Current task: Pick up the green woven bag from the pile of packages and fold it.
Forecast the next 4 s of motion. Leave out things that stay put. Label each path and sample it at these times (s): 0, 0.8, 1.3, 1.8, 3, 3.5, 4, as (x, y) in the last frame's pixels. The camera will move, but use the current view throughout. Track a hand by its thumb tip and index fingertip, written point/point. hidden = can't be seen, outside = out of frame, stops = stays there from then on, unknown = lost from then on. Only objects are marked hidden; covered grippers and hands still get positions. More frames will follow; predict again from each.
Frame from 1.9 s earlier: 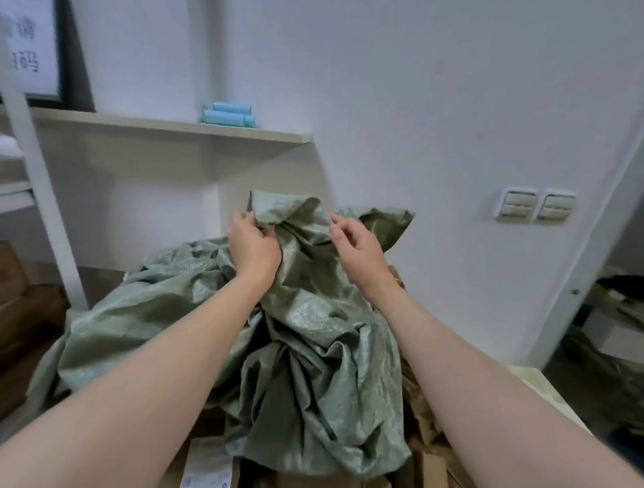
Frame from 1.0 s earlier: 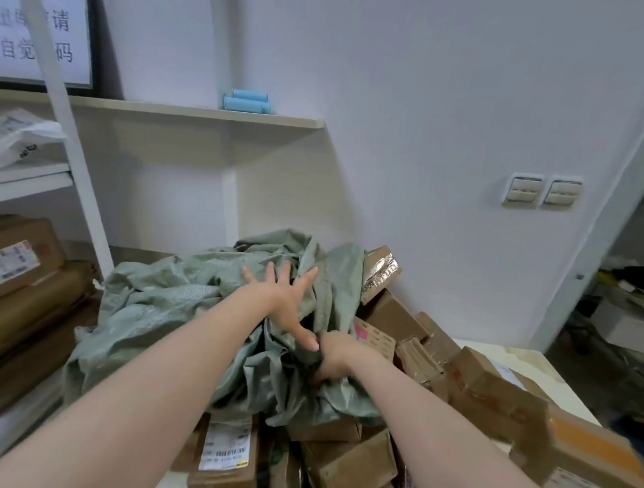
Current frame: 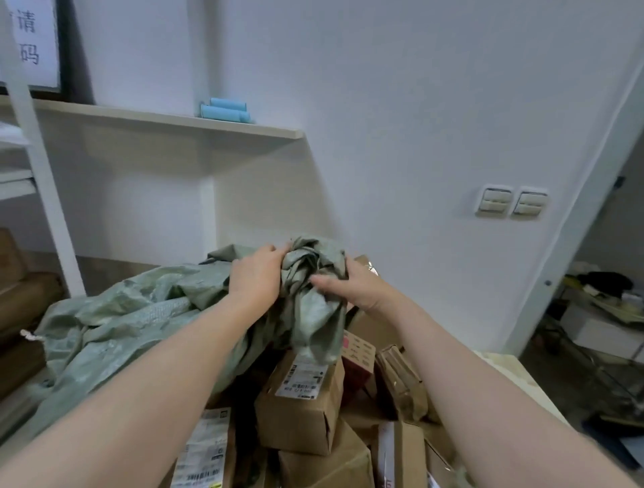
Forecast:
green woven bag: (211, 312) (169, 336) (198, 295) (258, 354) (252, 351) (276, 362) (289, 306)
left hand: (270, 270)/(289, 239) (182, 296)/(198, 285) (208, 262)/(215, 228) (356, 376)/(332, 339) (295, 292)/(296, 288) (311, 291)/(279, 299) (322, 225)/(335, 208)
right hand: (308, 278)/(315, 262) (243, 299)/(239, 305) (287, 240)/(289, 238) (403, 345)/(403, 344) (316, 253)/(335, 269) (341, 276)/(341, 285) (334, 248)/(344, 254)

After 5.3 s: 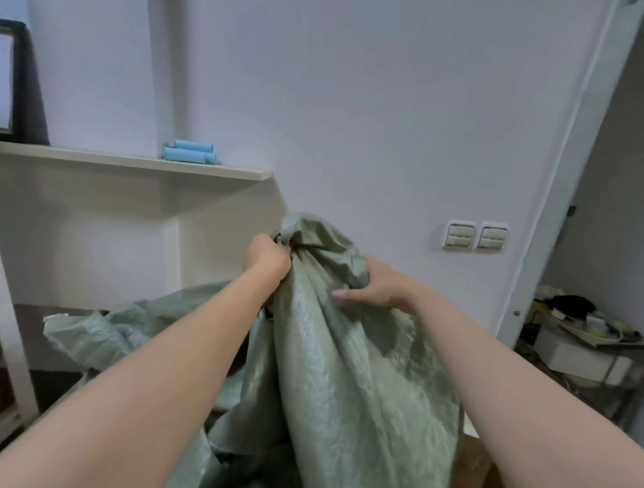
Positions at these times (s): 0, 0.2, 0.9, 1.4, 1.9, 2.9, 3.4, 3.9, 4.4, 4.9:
green woven bag: (297, 352) (293, 349) (277, 369) (294, 393) (304, 364) (332, 318) (286, 375) (245, 385) (219, 408) (209, 425)
left hand: (286, 240)/(285, 247) (283, 233)/(290, 232) (292, 341)/(270, 289) (338, 316)/(333, 298) (293, 298)/(287, 298) (302, 233)/(321, 214) (318, 328)/(298, 258) (228, 371)/(234, 354) (274, 410)/(252, 360) (246, 415)/(265, 398)
right hand: (327, 296)/(357, 258) (320, 309)/(337, 299) (355, 272)/(356, 256) (347, 338)/(350, 335) (340, 282)/(351, 272) (363, 226)/(370, 221) (327, 377)/(354, 365) (335, 373)/(353, 352) (302, 420)/(322, 395) (327, 374)/(335, 412)

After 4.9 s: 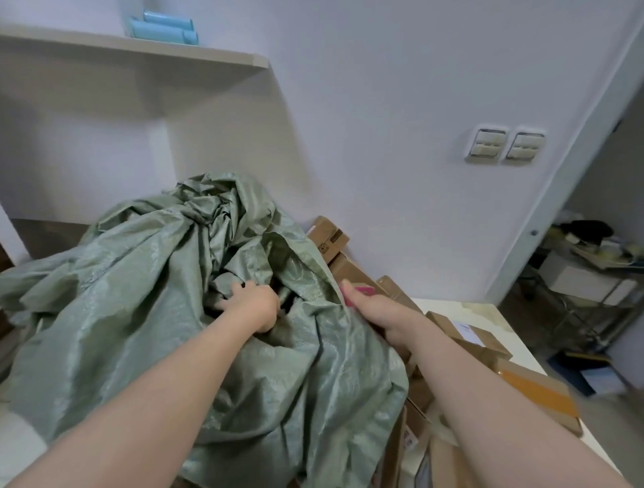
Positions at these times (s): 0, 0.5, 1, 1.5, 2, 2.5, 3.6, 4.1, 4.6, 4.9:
green woven bag: (216, 327) (208, 337) (226, 329) (234, 322) (233, 315) (233, 324) (288, 323) (258, 353) (215, 342) (245, 310)
small taped brown cardboard box: (400, 325) (400, 325) (401, 300) (405, 309) (430, 312) (441, 343) (498, 300) (493, 422) hidden hidden
left hand: (252, 320)/(270, 306) (214, 340)/(214, 327) (270, 279)/(288, 271) (250, 272)/(250, 255) (249, 290)/(259, 260) (258, 284)/(266, 279) (476, 287)/(478, 263) (370, 306)/(327, 243) (279, 292)/(293, 303) (306, 216)/(277, 209)
right hand: (333, 283)/(340, 319) (322, 346)/(338, 346) (395, 269)/(406, 268) (402, 271)/(404, 264) (360, 289)/(370, 286) (384, 303)/(388, 288) (508, 292)/(503, 295) (428, 320)/(451, 310) (287, 321)/(332, 296) (367, 237)/(351, 219)

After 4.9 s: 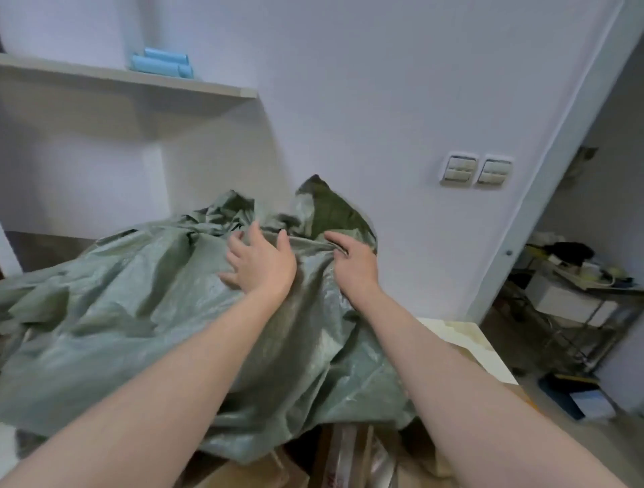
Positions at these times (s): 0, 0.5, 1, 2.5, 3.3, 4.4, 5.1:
green woven bag: (221, 317) (331, 315) (308, 319) (219, 399) (212, 482) (267, 323) (248, 339)
left hand: (281, 231)/(255, 224) (432, 279)/(413, 250) (265, 269)/(259, 238) (89, 363)/(122, 274) outside (173, 306)/(166, 290) (333, 409)/(342, 318)
right hand: (338, 251)/(324, 234) (462, 290)/(477, 273) (325, 285)/(334, 258) outside outside (229, 320)/(265, 301) (346, 409)/(386, 330)

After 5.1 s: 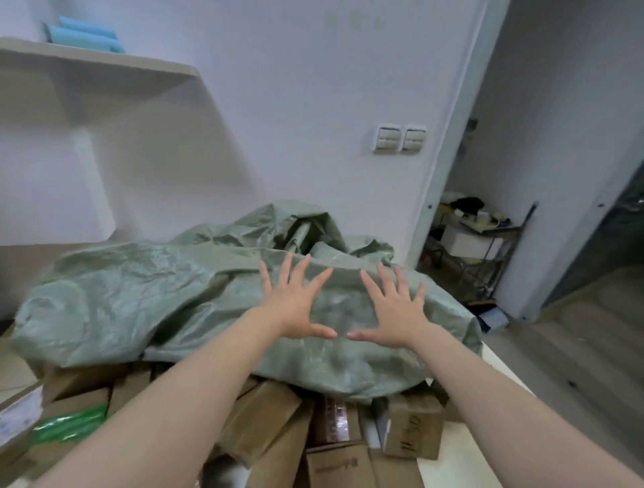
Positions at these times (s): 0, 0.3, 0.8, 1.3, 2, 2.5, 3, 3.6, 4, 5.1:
green woven bag: (252, 297) (285, 304) (293, 280) (287, 249) (284, 258) (276, 259) (297, 231) (353, 315) (346, 260) (335, 260)
left hand: (337, 332)/(329, 264) (342, 403)/(353, 319) (311, 261)/(312, 260) (317, 231)/(304, 207) (327, 265)/(310, 235) (286, 277)/(309, 267) (284, 224)/(314, 212) (358, 332)/(353, 331) (368, 222)/(360, 200) (279, 290)/(267, 234)
right hand: (346, 331)/(364, 267) (410, 382)/(419, 306) (428, 268)/(422, 268) (347, 232)/(353, 221) (348, 277)/(357, 238) (373, 283)/(360, 270) (411, 240)/(391, 225) (450, 320)/(448, 307) (402, 236)/(415, 225) (315, 275)/(337, 236)

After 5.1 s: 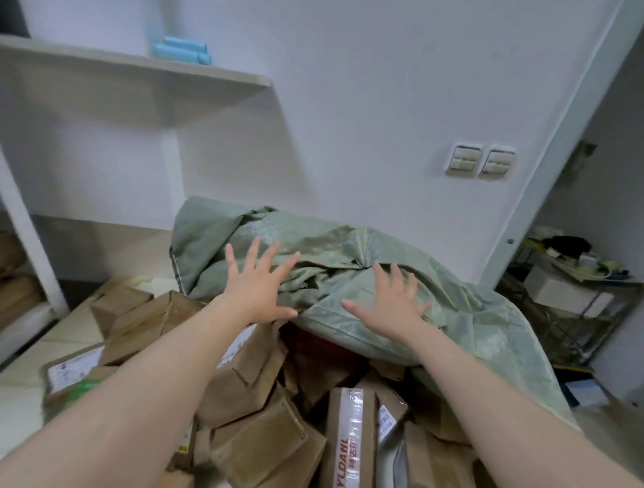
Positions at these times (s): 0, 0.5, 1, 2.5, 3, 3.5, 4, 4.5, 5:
green woven bag: (367, 287) (316, 260) (317, 270) (285, 357) (366, 345) (353, 350) (293, 351) (244, 360) (271, 334)
left hand: (301, 307)/(299, 247) (210, 291)/(201, 217) (232, 269)/(228, 202) (328, 270)/(326, 244) (506, 328)/(479, 286) (469, 333)/(459, 314) (376, 292)/(368, 288) (338, 288)/(319, 289) (361, 300)/(364, 276)
right hand: (342, 299)/(376, 260) (225, 283)/(226, 213) (286, 228)/(282, 223) (399, 300)/(414, 280) (538, 359)/(585, 386) (497, 332)/(493, 331) (363, 335)/(359, 336) (379, 317)/(403, 309) (429, 266)/(418, 221)

